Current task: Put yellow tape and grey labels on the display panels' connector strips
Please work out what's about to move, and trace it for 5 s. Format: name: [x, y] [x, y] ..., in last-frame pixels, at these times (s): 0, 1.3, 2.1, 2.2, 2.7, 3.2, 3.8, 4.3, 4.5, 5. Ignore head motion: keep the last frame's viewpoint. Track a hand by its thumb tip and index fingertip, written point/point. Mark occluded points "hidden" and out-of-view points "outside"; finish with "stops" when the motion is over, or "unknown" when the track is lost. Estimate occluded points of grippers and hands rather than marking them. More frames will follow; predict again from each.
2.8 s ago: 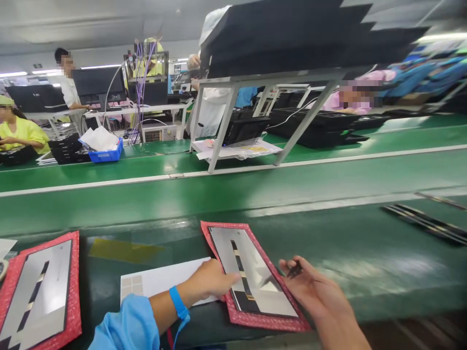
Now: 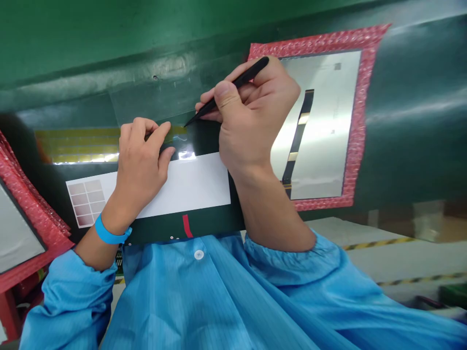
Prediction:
black tweezers: [226, 91] [421, 133] [376, 146] [381, 146] [375, 146] [375, 145] [389, 144] [401, 142] [401, 141] [371, 149]
small piece of yellow tape: [180, 129] [304, 171] [298, 172] [303, 171] [302, 171] [305, 170] [304, 170] [289, 170] [294, 168] hidden
left hand: [167, 148]/[170, 130] [269, 199]/[293, 180] [270, 202]/[294, 180] [271, 202]/[295, 180] [275, 203]/[294, 182] [291, 205]/[294, 182] [316, 213]/[291, 169] [301, 210]/[302, 171] [298, 208]/[309, 169] [288, 211]/[293, 176]
right hand: [217, 82]/[223, 90] [399, 118]/[411, 134] [387, 125]/[402, 141] [407, 120]/[412, 142] [391, 125]/[408, 144] [389, 126]/[398, 143] [393, 125]/[404, 136] [408, 124]/[433, 135] [411, 118]/[429, 135] [370, 139]/[388, 147]

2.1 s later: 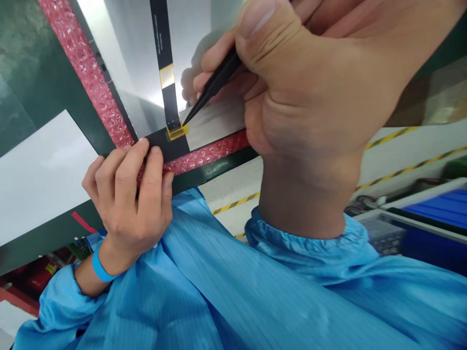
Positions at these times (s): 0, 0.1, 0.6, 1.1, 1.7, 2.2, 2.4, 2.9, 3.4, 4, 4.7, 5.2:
black tweezers: [235, 58] [235, 58] [234, 58] [233, 57] [241, 49] [268, 34] [269, 32] [253, 61] hidden outside outside outside
small piece of yellow tape: [177, 132] [177, 132] [178, 131] [179, 130] [178, 130] [178, 129] [184, 124] hidden hidden [174, 151] stops
small grey label: hidden hidden hidden hidden hidden hidden hidden hidden hidden [14, 219] [15, 218] [23, 202]
left hand: [164, 181]/[170, 149] [165, 181]/[170, 148] [170, 180]/[173, 150] [182, 180]/[178, 148] [203, 186]/[169, 130] [198, 181]/[180, 130] [199, 176]/[191, 123] [198, 179]/[182, 137] [73, 228]/[44, 208] [29, 233]/[3, 218] [33, 230]/[2, 215] [11, 236]/outside
right hand: [238, 2]/[262, 33] outside/[274, 30] outside/[272, 36] [240, 3]/[260, 40] outside/[257, 19] outside outside [247, 41]/[272, 49] unknown

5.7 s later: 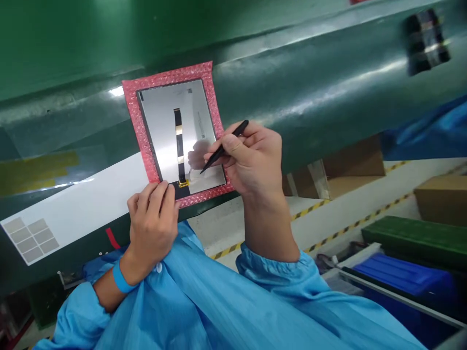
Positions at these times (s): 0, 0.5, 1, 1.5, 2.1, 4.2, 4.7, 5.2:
black tweezers: [225, 146] [216, 150] [209, 150] [209, 150] [210, 150] hidden hidden hidden
display panel on red bubble wrap: [180, 136] [180, 136] [180, 136] [180, 136] [180, 136] [196, 153] [38, 190] outside
small grey label: [196, 174] [194, 183] [192, 184] [193, 184] [193, 184] [191, 193] [191, 193] hidden
left hand: [175, 203]/[177, 189] [180, 203]/[182, 190] [181, 203]/[183, 190] [182, 203]/[189, 190] [182, 203]/[186, 183] [190, 154]/[161, 154] outside outside
right hand: [219, 134]/[225, 139] [203, 141]/[214, 148] [193, 146]/[203, 150] [195, 146]/[200, 149] [201, 147]/[205, 149] unknown

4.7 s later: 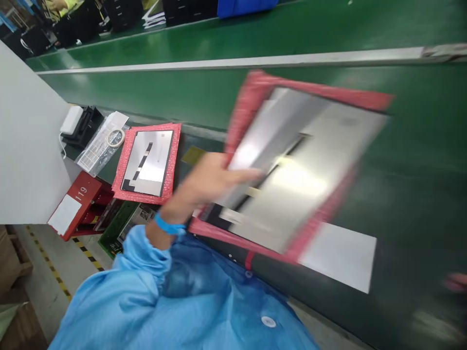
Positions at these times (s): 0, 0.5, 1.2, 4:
display panel on red bubble wrap: [292, 170] [150, 165] [151, 165] hidden
left hand: [262, 177]/[247, 177] [132, 156]/[131, 160] [139, 157]/[143, 162] outside

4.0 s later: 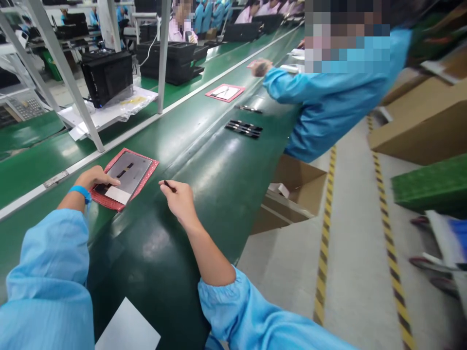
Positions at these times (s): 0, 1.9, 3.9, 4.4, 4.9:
black tweezers: [169, 186] [167, 317] [83, 329] outside [153, 262]
display panel on red bubble wrap: [125, 177] [135, 301] stops
small piece of yellow tape: hidden hidden outside [106, 332] [138, 290]
left hand: [114, 176]/[109, 180] outside outside outside outside
right hand: [161, 185]/[156, 183] [144, 302]/[150, 316] [80, 335]/[86, 334] outside [142, 259]/[154, 252]

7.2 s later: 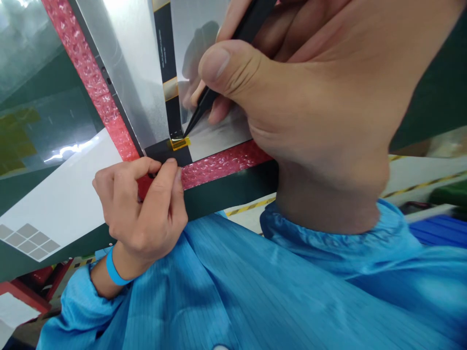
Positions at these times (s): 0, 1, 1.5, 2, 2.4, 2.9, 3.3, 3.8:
black tweezers: [230, 60] [245, 57] [271, 14] [40, 205] [5, 232] [8, 232] [1, 213] [256, 48]
small piece of yellow tape: [180, 144] [176, 144] [183, 154] stops
small grey label: hidden hidden hidden [30, 256] [30, 256] [32, 257] [25, 258] [191, 142]
left hand: [172, 176]/[186, 166] [195, 174]/[194, 135] [151, 194]/[140, 163] [61, 250]/[25, 235] [71, 248]/[31, 231] [75, 245]/[34, 229] [58, 247]/[16, 233] [164, 193]/[161, 170]
right hand: [167, 55]/[207, 90] [217, 14]/[250, 42] [223, 13]/[249, 38] [20, 211]/[38, 199] outside/[17, 230] outside/[16, 232] outside/[27, 189] [208, 42]/[237, 59]

